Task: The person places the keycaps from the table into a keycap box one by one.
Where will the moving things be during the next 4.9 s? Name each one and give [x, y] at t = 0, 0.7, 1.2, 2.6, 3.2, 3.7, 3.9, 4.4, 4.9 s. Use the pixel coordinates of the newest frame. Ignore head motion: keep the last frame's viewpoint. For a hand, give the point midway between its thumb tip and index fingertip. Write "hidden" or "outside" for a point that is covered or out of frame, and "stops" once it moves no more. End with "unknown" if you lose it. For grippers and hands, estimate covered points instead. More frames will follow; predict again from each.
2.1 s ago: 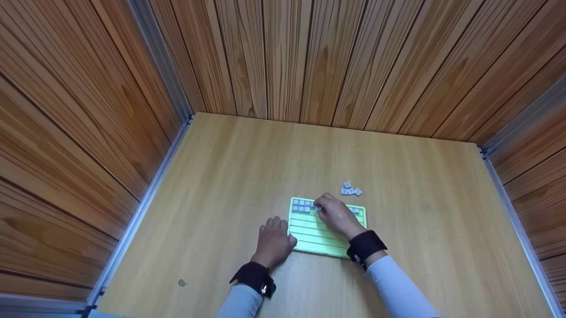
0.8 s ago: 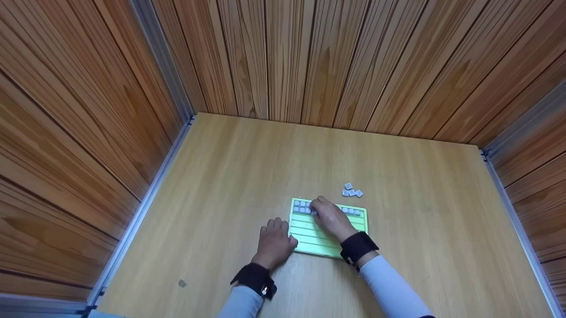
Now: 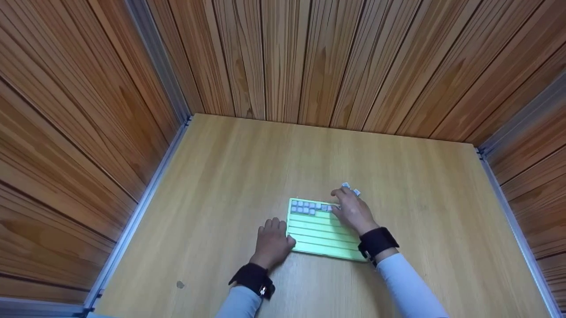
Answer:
small grey keycap: [357, 192] [357, 192] [356, 192] [355, 197] [345, 198] [340, 201] [339, 202] [332, 204] [320, 211]
right hand: [336, 202] [355, 194] [357, 194] [355, 197] [345, 200] [342, 203] [341, 203] [334, 206] [325, 212]

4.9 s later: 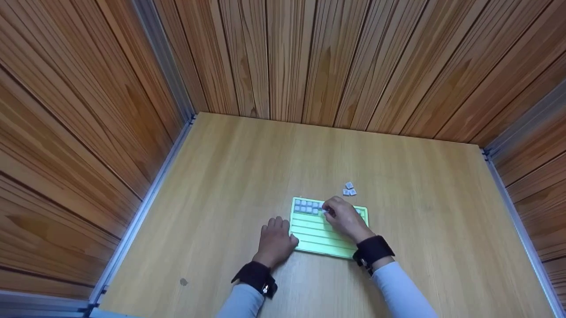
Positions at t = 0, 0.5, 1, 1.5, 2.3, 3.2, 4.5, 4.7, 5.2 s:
right hand: [328, 212] [325, 213] [324, 213] [327, 208] [353, 196] [354, 196] [358, 194] [355, 194] [349, 199]

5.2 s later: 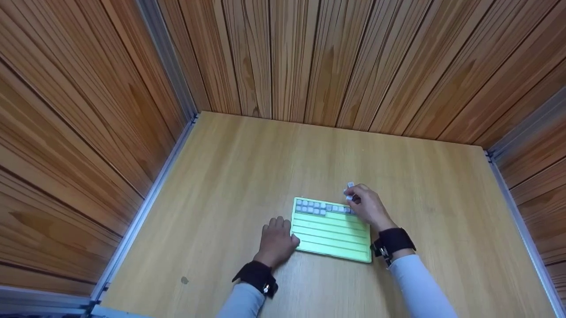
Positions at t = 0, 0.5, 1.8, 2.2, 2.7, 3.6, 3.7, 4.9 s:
small grey keycap: [349, 198] [334, 208] [329, 212] stops
right hand: [350, 199] [337, 210] [331, 214] [338, 208] [347, 200] stops

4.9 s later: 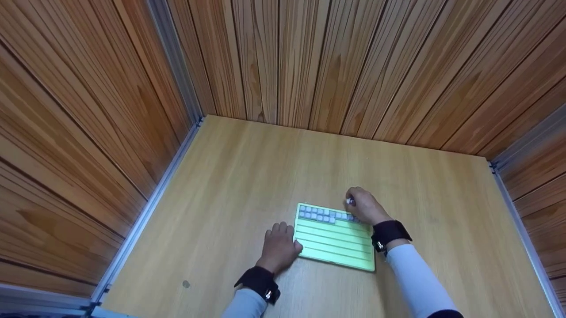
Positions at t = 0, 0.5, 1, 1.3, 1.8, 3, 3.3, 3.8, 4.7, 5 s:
small grey keycap: [349, 201] [345, 207] [344, 210] [344, 212] [339, 220] stops
right hand: [351, 203] [347, 210] [345, 212] [346, 215] [342, 222] [350, 208] [354, 200] [354, 194] [359, 196] [362, 194]

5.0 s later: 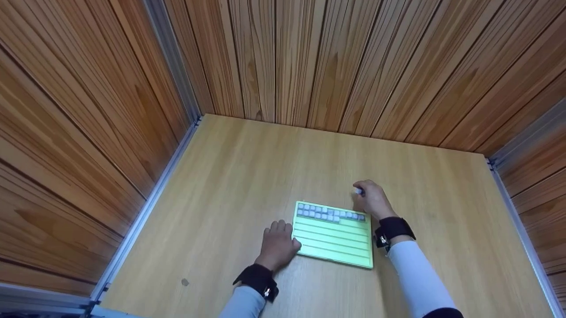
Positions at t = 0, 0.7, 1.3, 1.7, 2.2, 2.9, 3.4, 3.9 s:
small grey keycap: [358, 191] [358, 198] [349, 212] [344, 218] stops
right hand: [360, 192] [360, 200] [350, 214] [346, 220] [346, 221] [347, 220] [375, 227] unknown

